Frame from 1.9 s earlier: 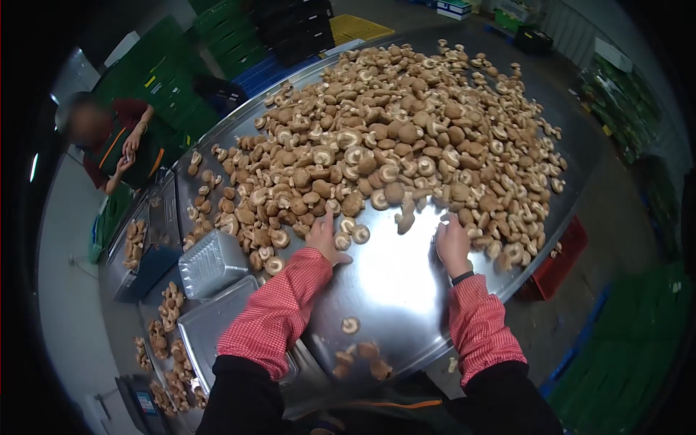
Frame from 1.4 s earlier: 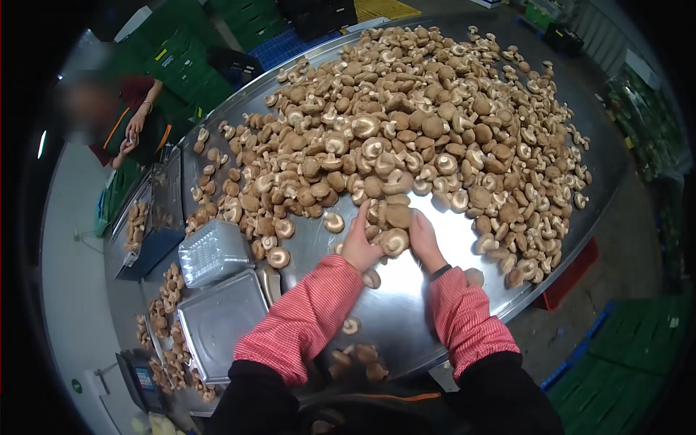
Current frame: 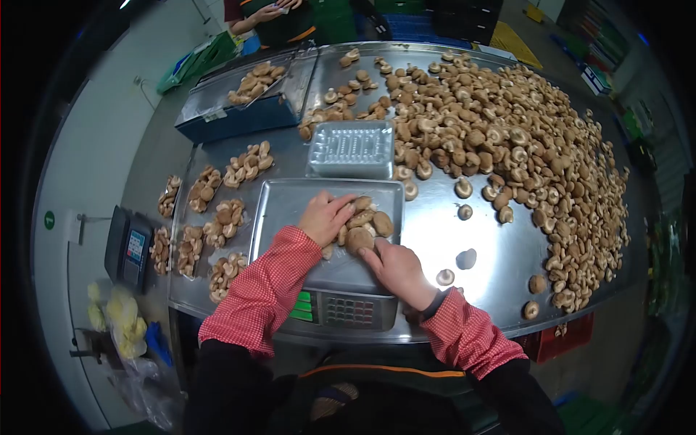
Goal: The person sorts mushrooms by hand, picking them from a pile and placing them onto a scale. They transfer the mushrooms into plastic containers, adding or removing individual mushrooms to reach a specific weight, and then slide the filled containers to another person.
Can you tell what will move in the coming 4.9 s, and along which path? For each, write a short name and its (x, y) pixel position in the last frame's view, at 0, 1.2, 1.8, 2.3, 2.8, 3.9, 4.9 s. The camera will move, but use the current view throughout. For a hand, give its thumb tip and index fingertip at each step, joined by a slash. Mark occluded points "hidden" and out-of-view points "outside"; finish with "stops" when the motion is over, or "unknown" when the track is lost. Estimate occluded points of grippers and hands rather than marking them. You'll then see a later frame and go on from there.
left hand: (350, 207)/(351, 197) (347, 255)/(347, 217) (334, 265)/(310, 214) (336, 266)/(318, 217) (268, 237)/(259, 217) (301, 265)/(297, 257) (263, 228)/(251, 217)
right hand: (364, 251)/(379, 252) (577, 333)/(570, 336) (451, 249)/(456, 240) (385, 235)/(395, 223) (429, 265)/(431, 260) (409, 225)/(409, 213) (470, 255)/(470, 236)

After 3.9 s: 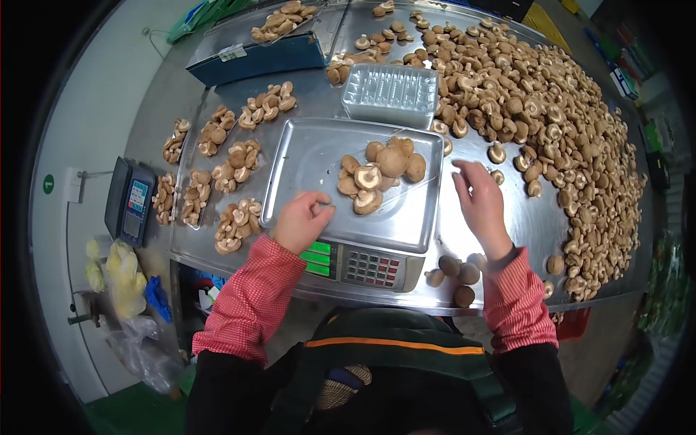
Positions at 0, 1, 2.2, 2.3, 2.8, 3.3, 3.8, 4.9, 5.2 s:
stack of clear plastic trays: (390, 95) (390, 95) (414, 100) (441, 106) (468, 116) stops
left hand: (330, 212)/(325, 203) (286, 171)/(271, 160) (378, 61)/(379, 91) (407, 65)/(404, 96) (353, 67)/(340, 64) (401, 88)/(384, 70) (404, 71)/(393, 60) (385, 162)/(376, 130) (385, 165)/(383, 137)
right hand: (457, 179)/(457, 166) (504, 222)/(506, 203) (481, 152)/(484, 144) (494, 163)/(501, 156) (505, 173)/(515, 169) (504, 172)/(514, 168) (504, 181)/(514, 173) (393, 203)/(413, 183) (388, 201)/(406, 185)

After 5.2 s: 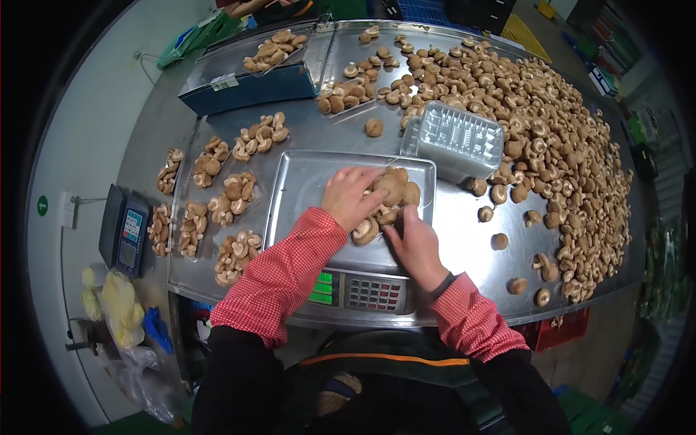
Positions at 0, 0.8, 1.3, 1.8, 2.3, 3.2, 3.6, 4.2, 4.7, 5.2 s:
clear plastic mushroom tray: (386, 203) (374, 195) (365, 189) (300, 123) (321, 134) (328, 135) stops
clear plastic mushroom tray: hidden hidden hidden hidden hidden (463, 131) (477, 212) (551, 305) (569, 260) (559, 291)
left hand: (383, 195)/(378, 168) (352, 236)/(334, 217) (326, 215)/(323, 204) (272, 143)/(270, 130) (295, 147)/(295, 140) (294, 139)/(297, 132) (454, 215)/(456, 206) (487, 242)/(500, 190) (504, 234)/(518, 182) (510, 239)/(532, 193)
right hand: (387, 229)/(403, 213) (426, 191)/(424, 179) (415, 187)/(416, 172) (377, 126)/(377, 110) (408, 85)/(403, 72) (459, 158)/(462, 155) (475, 256)/(490, 239) (567, 313)/(572, 311) (582, 262)/(588, 257) (570, 296)/(576, 290)

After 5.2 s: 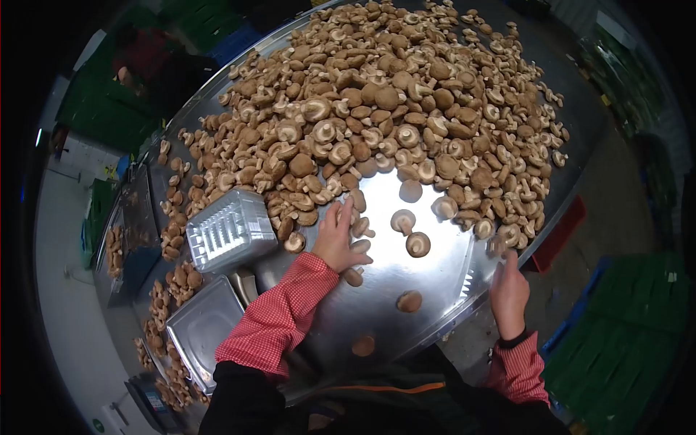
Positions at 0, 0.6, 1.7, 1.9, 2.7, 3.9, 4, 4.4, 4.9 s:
clear plastic mushroom tray: (478, 266) (388, 222) (226, 336) (222, 342) (222, 342) (217, 344) stops
stack of clear plastic trays: (232, 231) (232, 231) (232, 231) (232, 231) (232, 231) (232, 231) (232, 231) (223, 223) (225, 218)
digital scale with steel pan: (217, 335) (217, 335) (217, 335) (217, 335) (217, 335) (217, 335) (217, 335) (250, 332) (278, 325)
brown mushroom: (409, 301) (409, 301) (344, 346) (260, 361) (230, 350) hidden hidden hidden hidden
left hand: (366, 261)/(349, 196) (395, 244)/(358, 196) (217, 328)/(208, 307) (178, 329)/(182, 311) (196, 377)/(196, 370) (218, 368)/(189, 353) (200, 367)/(175, 358) (192, 356)/(184, 348) (221, 354)/(212, 346)
right hand: (497, 265)/(503, 250) (416, 201)/(406, 202) (335, 365)/(331, 346) (252, 383)/(241, 365) (308, 309)/(310, 289) (234, 335)/(233, 326) (230, 317)/(224, 305) (227, 260)/(216, 257) (230, 244)/(219, 238)

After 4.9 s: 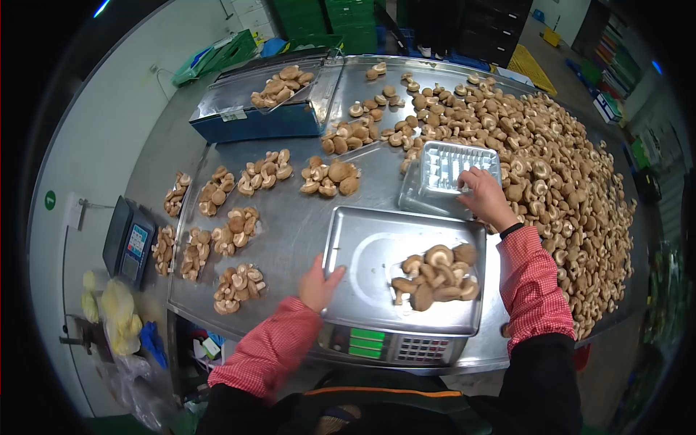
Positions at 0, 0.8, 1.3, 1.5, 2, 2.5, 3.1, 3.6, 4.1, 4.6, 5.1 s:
clear plastic mushroom tray: (435, 276) (448, 274) (363, 241) (297, 224) (314, 234) stops
clear plastic mushroom tray: hidden hidden hidden hidden (460, 170) (460, 174) (461, 174) (487, 181) (538, 326) (564, 368) (552, 376)
digital scale with steel pan: (401, 284) (420, 284) stops
left hand: (342, 269)/(326, 254) (413, 304)/(403, 294) (324, 278)/(314, 257) (271, 259)/(260, 244) (290, 261)/(281, 246) (295, 268)/(284, 250) (385, 270)/(387, 263) (419, 259)/(416, 244) (552, 319)/(551, 299) (574, 331)/(576, 328) (621, 343)/(626, 322)
right hand: (462, 198)/(464, 187) (497, 264)/(494, 259) (472, 257)/(468, 246) (480, 205)/(486, 190) (472, 199)/(476, 197) (472, 199)/(473, 197) (467, 202)/(468, 196) (479, 211)/(480, 207) (552, 338)/(549, 326) (570, 377)/(571, 375) (563, 381)/(564, 379)

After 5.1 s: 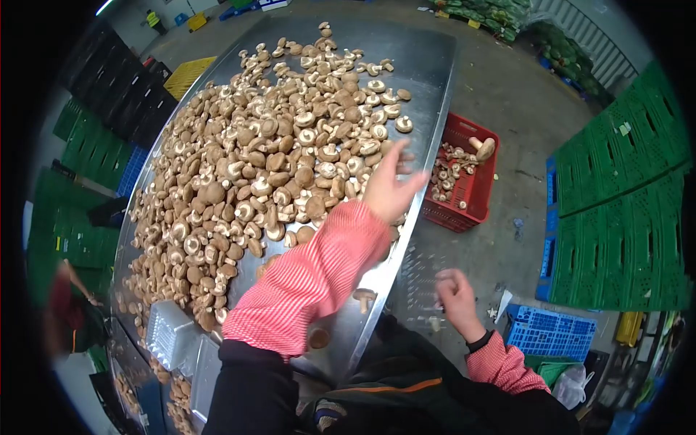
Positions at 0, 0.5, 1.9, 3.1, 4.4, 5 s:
clear plastic mushroom tray: (424, 288) (432, 251) (307, 277) (226, 390) stops
left hand: (429, 176)/(404, 141) (382, 246)/(391, 222) (311, 292)/(269, 268) (199, 409)/(190, 401) (252, 421)/(239, 420) (245, 414)/(220, 411)
right hand: (438, 284)/(438, 278) (442, 258)/(446, 250) (313, 262)/(305, 260) (242, 384)/(235, 364) (211, 373)/(212, 362) (211, 373)/(212, 359)

